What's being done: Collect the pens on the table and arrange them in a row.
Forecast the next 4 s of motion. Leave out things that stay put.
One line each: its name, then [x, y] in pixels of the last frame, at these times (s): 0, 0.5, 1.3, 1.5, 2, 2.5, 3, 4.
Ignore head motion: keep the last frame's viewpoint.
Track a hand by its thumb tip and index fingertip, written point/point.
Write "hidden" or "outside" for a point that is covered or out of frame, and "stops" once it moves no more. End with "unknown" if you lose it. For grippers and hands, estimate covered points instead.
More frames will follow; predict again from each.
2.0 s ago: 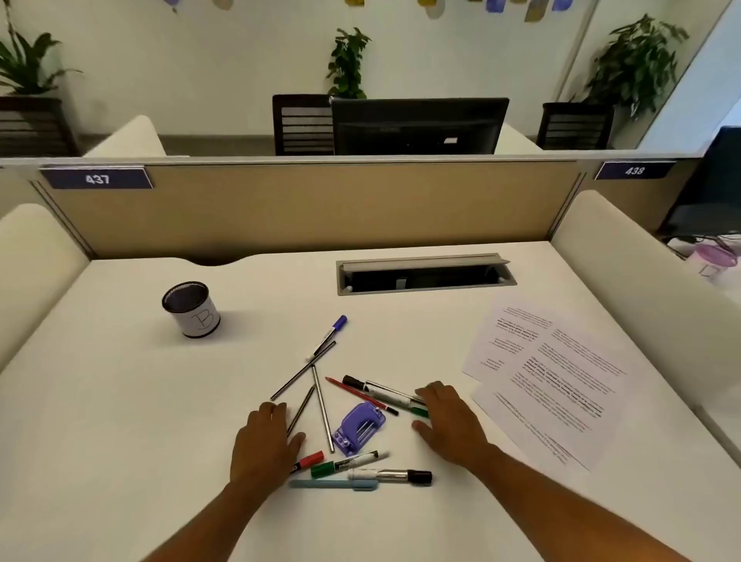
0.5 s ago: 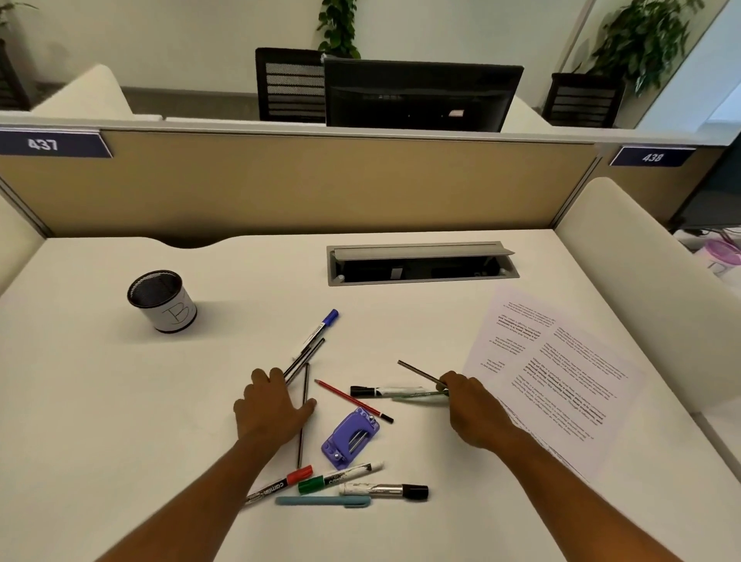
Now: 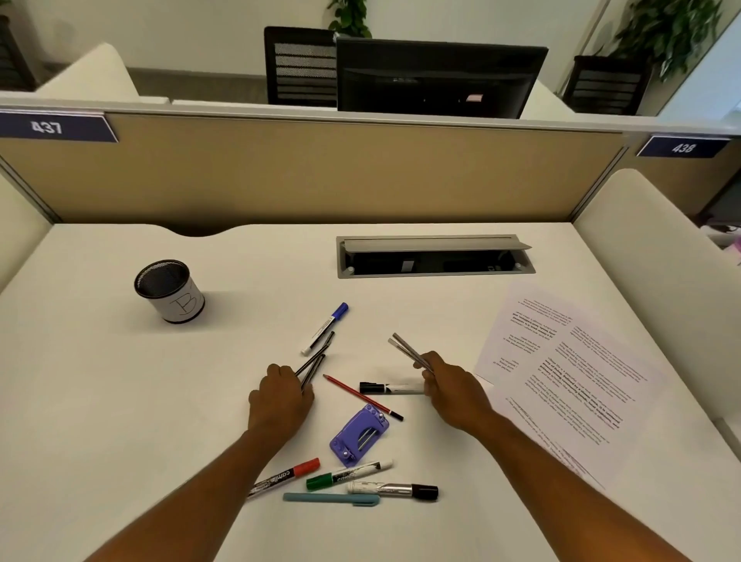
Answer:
bunch of pens, pencils and markers: [353, 411] [348, 410] [333, 394] [330, 392] [350, 390] [335, 402] [308, 464] [300, 475]
left hand: [308, 381]/[291, 380] [307, 388]/[294, 385] [285, 365]/[282, 366] [281, 350]/[285, 339] [328, 343]/[308, 328] [288, 365]/[280, 360] [257, 439]/[252, 434] [282, 502]/[267, 482]
right hand: [428, 373]/[420, 368] [376, 398]/[389, 374] [371, 372]/[372, 359] [350, 378]/[361, 364] [386, 364]/[397, 368] [384, 395]/[385, 400] [348, 515]/[343, 467] [350, 513]/[367, 483]

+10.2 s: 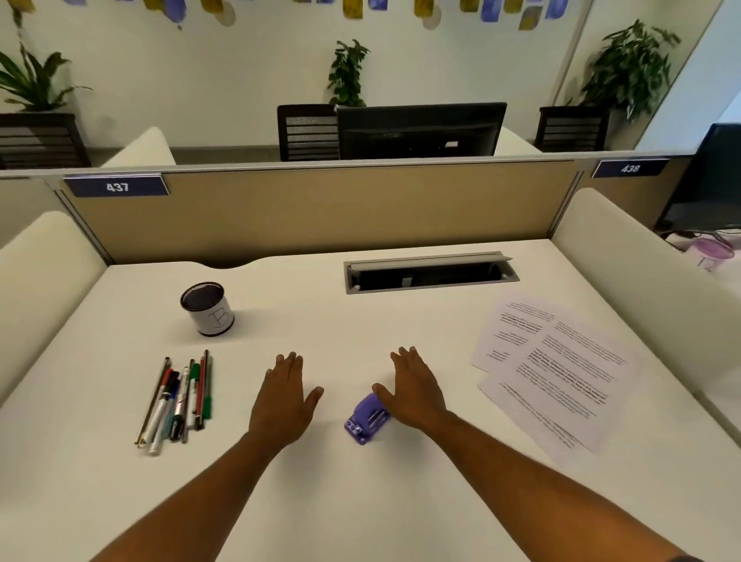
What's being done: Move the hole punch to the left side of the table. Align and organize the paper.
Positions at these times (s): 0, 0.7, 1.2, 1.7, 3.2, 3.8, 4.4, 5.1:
stack of printed paper sheets: [553, 371] [553, 371] [553, 371] [540, 366] [484, 388] [500, 389] [498, 393] [475, 415]
left hand: [318, 384]/[295, 354] [343, 396]/[315, 364] [353, 396]/[329, 362] [408, 382]/[383, 353] [492, 405]/[450, 364] [475, 400]/[467, 376] [464, 397]/[455, 362] [451, 381]/[451, 354]
right hand: [375, 381]/[396, 349] [428, 392]/[443, 350] [444, 400]/[462, 362] [502, 401]/[517, 373] [540, 390]/[572, 358] [595, 389]/[598, 386] [575, 364]/[575, 359] [488, 360]/[482, 348]

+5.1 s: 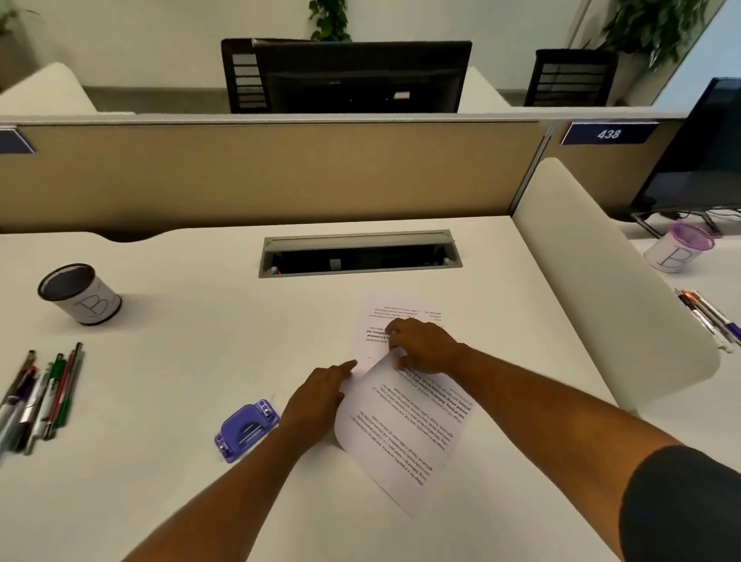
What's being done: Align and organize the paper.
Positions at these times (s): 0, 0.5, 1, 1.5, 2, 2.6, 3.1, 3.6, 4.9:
stack of printed paper sheets: [405, 408] [410, 414] [451, 393] [426, 419] [423, 424] [440, 417] [397, 357] [398, 327] [416, 333]
left hand: [345, 392]/[350, 360] [341, 386]/[351, 360] [362, 395]/[353, 363] [346, 387]/[367, 360] [344, 369]/[359, 357] [339, 367]/[340, 369] [332, 348]/[294, 337] [352, 333]/[350, 319] [366, 333]/[363, 314]
right hand: [397, 365]/[394, 350] [404, 376]/[402, 353] [459, 344]/[461, 338] [420, 358]/[418, 349] [417, 367]/[413, 348] [438, 376]/[440, 358] [428, 343]/[435, 332] [438, 338]/[453, 316] [443, 327]/[454, 306]

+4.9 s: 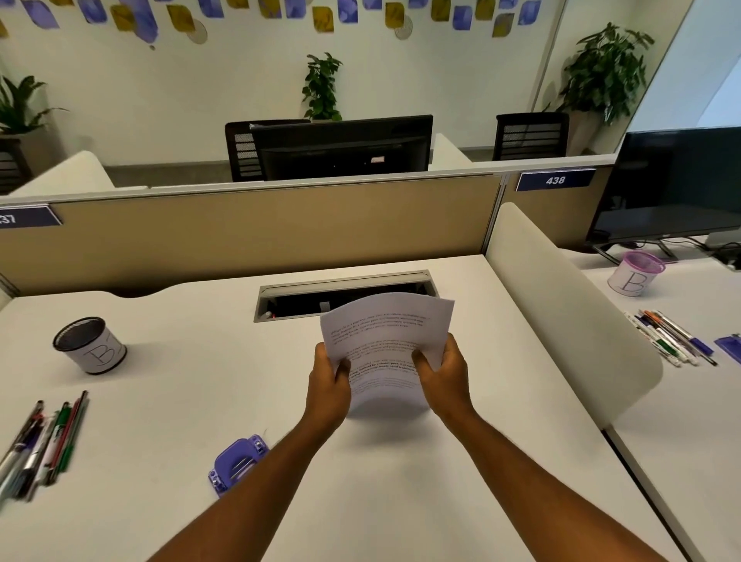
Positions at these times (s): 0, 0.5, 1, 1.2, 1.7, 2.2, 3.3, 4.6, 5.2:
stack of printed paper sheets: [386, 353] [396, 323] [377, 341] [384, 348] [384, 361] [381, 365] [366, 324] [385, 326] [387, 362]
left hand: [346, 361]/[343, 343] [340, 367]/[334, 364] [308, 354]/[307, 346] [316, 357]/[315, 347] [317, 371]/[313, 360] [318, 380]/[309, 371] [326, 340]/[331, 328] [317, 345]/[314, 336] [314, 363]/[310, 356]
right hand: [415, 350]/[423, 331] [419, 352]/[422, 349] [449, 342]/[452, 324] [440, 343]/[445, 332] [433, 363]/[443, 351] [435, 362]/[438, 358] [407, 332]/[410, 327] [418, 348]/[429, 332] [440, 362]/[449, 350]

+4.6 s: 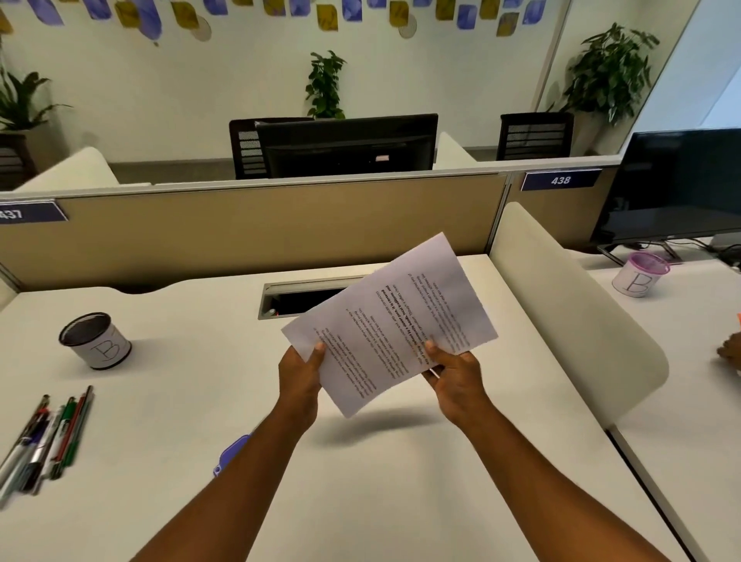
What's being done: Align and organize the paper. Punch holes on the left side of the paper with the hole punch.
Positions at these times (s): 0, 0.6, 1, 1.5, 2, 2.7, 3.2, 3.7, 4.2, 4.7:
stack of printed paper sheets: [390, 324] [392, 360] [396, 365] [378, 328] [378, 334] [387, 350] [388, 356] [381, 363] [354, 382] [336, 402]
left hand: [323, 342]/[320, 333] [320, 360]/[316, 353] [323, 369]/[326, 364] [336, 349]/[328, 348] [331, 331]/[338, 325] [340, 341]/[345, 330] [337, 364]/[345, 349] [330, 369]/[338, 362] [303, 386]/[314, 383] [251, 415]/[257, 416]
right hand: [423, 347]/[434, 331] [445, 360]/[454, 348] [443, 372]/[452, 358] [420, 365]/[427, 351] [434, 341]/[437, 324] [415, 343]/[422, 333] [417, 363]/[419, 354] [410, 372]/[412, 364] [390, 384]/[389, 378] [369, 410]/[370, 406]

